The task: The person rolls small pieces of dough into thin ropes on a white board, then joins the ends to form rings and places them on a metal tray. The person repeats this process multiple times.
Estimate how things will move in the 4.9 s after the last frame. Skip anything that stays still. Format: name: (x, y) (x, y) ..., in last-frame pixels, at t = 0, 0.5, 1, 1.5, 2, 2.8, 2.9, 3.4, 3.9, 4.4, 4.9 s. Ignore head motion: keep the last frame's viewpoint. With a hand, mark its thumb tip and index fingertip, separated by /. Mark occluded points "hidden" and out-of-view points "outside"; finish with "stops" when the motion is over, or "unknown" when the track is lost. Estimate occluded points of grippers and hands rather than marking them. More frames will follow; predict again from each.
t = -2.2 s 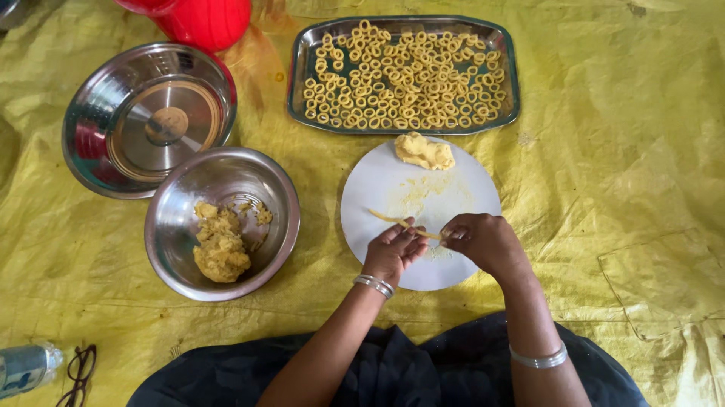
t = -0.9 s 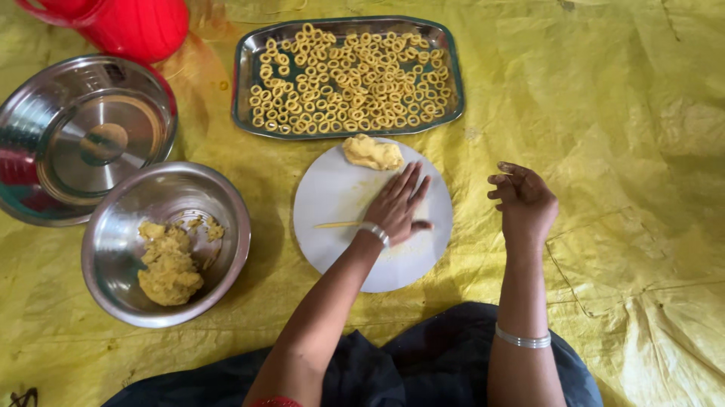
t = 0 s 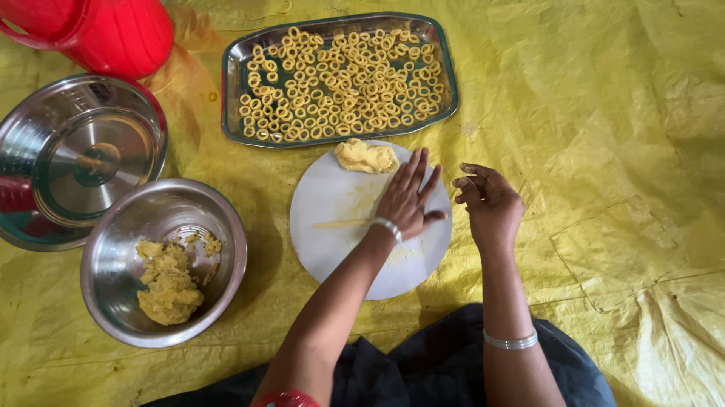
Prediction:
thin dough rope: (362, 222) (341, 244) (385, 248) (378, 239) (375, 231) (362, 253) (362, 243) (366, 247) (367, 242) (369, 234) (360, 218)
left hand: (449, 218)/(439, 165) (417, 241)/(398, 188) (401, 252)/(384, 200) (409, 242)/(394, 190) (412, 228)/(397, 177) (445, 222)/(424, 173) (446, 211)/(426, 162) (450, 228)/(444, 180) (441, 273)/(420, 218) (446, 264)/(429, 212) (421, 236)/(396, 190)
right hand: (465, 182)/(467, 167) (460, 187)/(460, 173) (460, 186)/(460, 171) (457, 187)/(457, 172) (456, 187)/(455, 173) (468, 181)/(468, 169) (467, 182)/(468, 170) (459, 183)/(460, 170) (459, 184)/(457, 171) (456, 185)/(455, 171) (451, 185)/(451, 172)

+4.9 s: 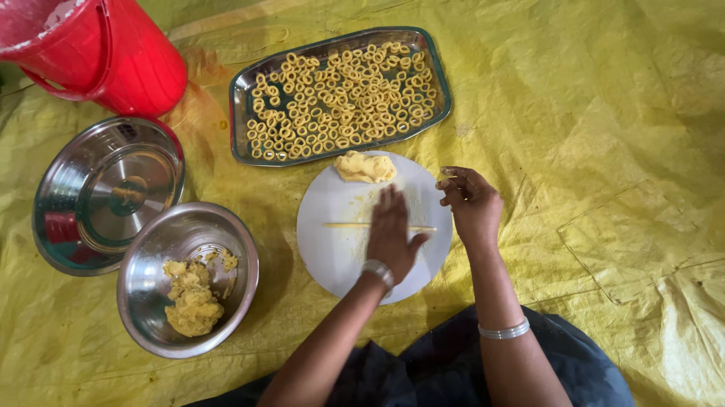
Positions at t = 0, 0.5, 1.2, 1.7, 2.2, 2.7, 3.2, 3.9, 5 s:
thin dough rope: (367, 225) (384, 226) (392, 227) (399, 226) (401, 228) (387, 226) (387, 222) (391, 240) (390, 232)
left hand: (426, 237)/(397, 195) (382, 249)/(360, 212) (407, 259)/(380, 221) (409, 259)/(390, 218) (409, 260)/(388, 220) (372, 264)/(345, 229) (375, 257)/(349, 224) (371, 235)/(339, 202) (386, 241)/(358, 208)
right hand: (447, 184)/(446, 172) (447, 184)/(444, 173) (440, 188)/(437, 175) (437, 191)/(434, 179) (436, 195)/(431, 183) (436, 196)/(432, 185) (438, 194)/(433, 183) (435, 195)/(430, 184) (431, 198)/(428, 187)

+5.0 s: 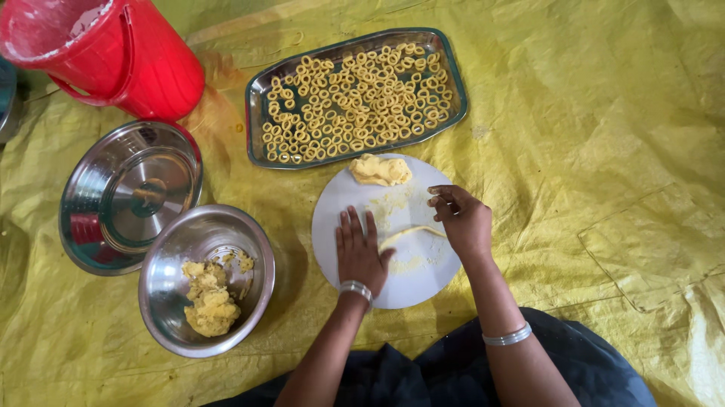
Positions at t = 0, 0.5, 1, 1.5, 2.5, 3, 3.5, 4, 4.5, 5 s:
thin dough rope: (397, 235) (397, 225) (391, 230) (397, 235) (391, 246) (392, 248) (393, 237) (393, 234) (355, 234) (363, 226)
left hand: (393, 245)/(365, 211) (384, 226)/(353, 193) (372, 203)/(334, 178) (365, 190)/(326, 166) (343, 267)/(337, 254) (351, 254)/(346, 247) (335, 236)/(329, 239) (368, 240)/(351, 221) (376, 241)/(379, 238) (364, 235)/(366, 226)
right hand: (438, 202)/(435, 191) (438, 202)/(435, 191) (439, 202)/(435, 192) (439, 202)/(436, 190) (439, 207)/(435, 195) (415, 224)/(409, 215) (455, 243)/(460, 229) (432, 237)/(439, 228) (397, 266)/(396, 250) (400, 245)/(395, 240)

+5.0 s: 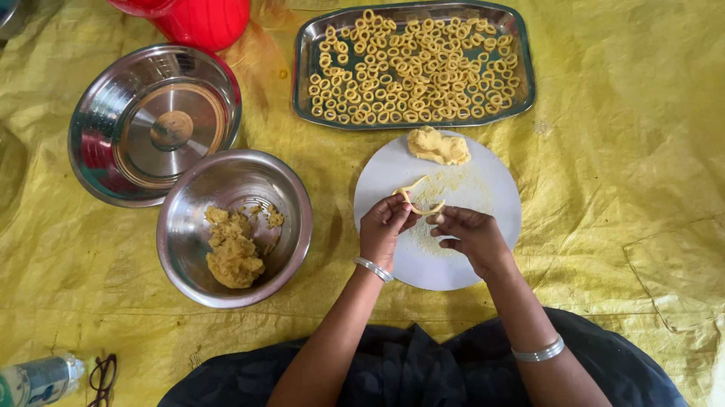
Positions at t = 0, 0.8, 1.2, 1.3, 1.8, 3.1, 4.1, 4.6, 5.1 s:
left hand: (408, 206)/(409, 197) (420, 213)/(419, 196) (419, 215)/(420, 207) (419, 215)/(420, 210) (418, 227)/(405, 207) (416, 227)/(424, 225) (421, 247)/(432, 248) (412, 223)/(412, 215) (416, 222)/(413, 209)
right hand: (442, 221)/(436, 216) (428, 222)/(431, 211) (428, 221)/(433, 208) (429, 220)/(435, 205) (430, 227)/(430, 213) (483, 199)/(475, 188) (442, 229)/(446, 224) (442, 238)/(448, 227) (437, 234)/(440, 205)

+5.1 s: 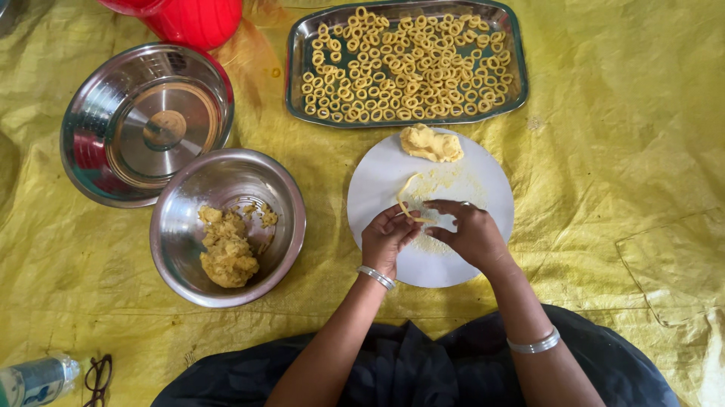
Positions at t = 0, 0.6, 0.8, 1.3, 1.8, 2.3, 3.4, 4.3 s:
small dough ring: hidden hidden hidden (414, 220) (414, 226) (414, 229) (418, 242) (418, 233)
left hand: (409, 220)/(406, 207) (406, 216)/(400, 202) (409, 218)/(401, 201) (407, 214)/(407, 201) (407, 224)/(408, 207) (408, 225)/(388, 194) (412, 234)/(409, 205) (410, 226)/(409, 205)
right hand: (429, 232)/(432, 204) (433, 228)/(429, 225) (434, 220)/(428, 215) (424, 221)/(423, 209) (424, 224)/(423, 206) (418, 222)/(419, 210) (419, 233)/(408, 216) (423, 224)/(424, 211)

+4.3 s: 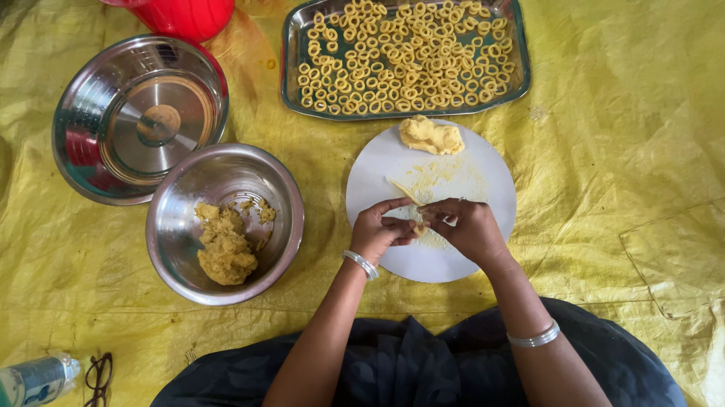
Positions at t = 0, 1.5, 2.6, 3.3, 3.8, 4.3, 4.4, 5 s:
thin dough rope: (407, 193) (419, 207) (419, 207) (426, 223) (411, 214) (426, 206) (426, 206) (416, 207)
small dough ring: (420, 230) (414, 245) hidden hidden hidden hidden hidden hidden
left hand: (412, 223)/(410, 201) (414, 237)/(418, 234) (423, 223)/(425, 209) (421, 224)/(419, 216) (421, 231)/(430, 234) (410, 218)/(414, 214) stops
right hand: (426, 221)/(426, 207) (462, 194)/(461, 186) (476, 185)/(476, 176) (461, 208)/(458, 191) (446, 222)/(446, 212) (455, 223)/(453, 213) (454, 219)/(456, 209) (434, 231)/(438, 226)

